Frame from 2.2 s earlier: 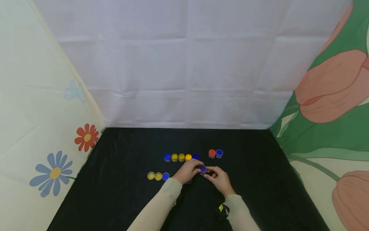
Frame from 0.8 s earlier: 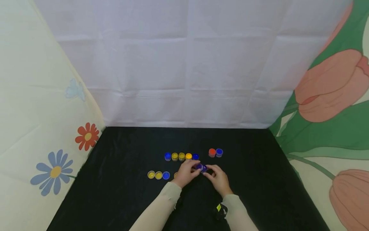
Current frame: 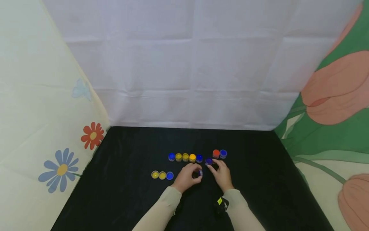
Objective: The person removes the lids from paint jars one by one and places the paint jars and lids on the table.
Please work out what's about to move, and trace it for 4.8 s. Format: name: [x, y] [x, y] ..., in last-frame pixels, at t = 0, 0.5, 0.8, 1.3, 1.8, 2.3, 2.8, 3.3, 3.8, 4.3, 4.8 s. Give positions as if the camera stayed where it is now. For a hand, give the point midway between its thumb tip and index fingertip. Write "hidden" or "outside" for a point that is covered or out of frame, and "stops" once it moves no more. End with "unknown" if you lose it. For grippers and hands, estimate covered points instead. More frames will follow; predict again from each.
purple jar lid: [200, 173] [201, 177] [200, 180] [199, 181] [199, 181] [201, 181] hidden hidden hidden hidden [199, 179]
red paint jar: [216, 155] [216, 155] [216, 155] [216, 155] [216, 155] [216, 155] [216, 155] [216, 155] [217, 154] [218, 156] [217, 163]
red jar lid: [216, 153] [216, 153] [216, 153] [216, 153] [216, 153] [216, 153] [216, 153] [216, 153] [217, 152] [218, 155] [217, 162]
left hand: [210, 174] [208, 178] [208, 181] [208, 181] [209, 181] [212, 179] [222, 168] [223, 157] [226, 157] [226, 159] [226, 165]
right hand: [217, 163] [216, 160] [217, 160] [217, 161] [217, 162] [219, 163] [229, 161] [228, 161] [228, 161] [229, 161] [229, 166]

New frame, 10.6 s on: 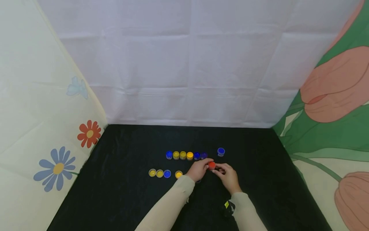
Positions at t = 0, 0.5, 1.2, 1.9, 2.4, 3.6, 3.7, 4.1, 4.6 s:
red paint jar: [212, 166] [211, 166] [211, 166] [211, 167] [211, 167] [212, 167] [212, 167] [213, 166] [214, 158]
red jar lid: [212, 165] [211, 165] [211, 165] [211, 165] [211, 165] [211, 164] [211, 164] [208, 164] [205, 171]
left hand: [219, 163] [219, 163] [219, 164] [219, 163] [218, 164] [220, 164] [220, 163] [218, 164] [216, 174]
right hand: [221, 168] [221, 168] [221, 169] [221, 169] [221, 169] [220, 168] [220, 168] [221, 167] [222, 160]

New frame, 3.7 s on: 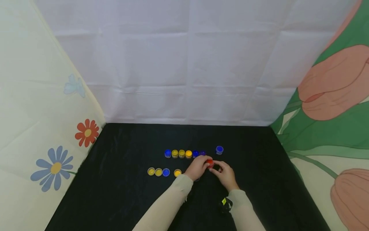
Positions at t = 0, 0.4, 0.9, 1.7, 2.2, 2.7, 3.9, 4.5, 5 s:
red paint jar: [210, 166] [211, 164] [212, 157] [210, 154] stops
red jar lid: [210, 162] [207, 163] [204, 170] [205, 181] [204, 178] [204, 178] hidden hidden hidden
left hand: [219, 161] [217, 162] [215, 172] [214, 180] [213, 178] [213, 179] [227, 161] [227, 157] [228, 158]
right hand: [218, 166] [219, 166] [221, 158] [219, 156] [218, 156] [219, 157] [232, 155] stops

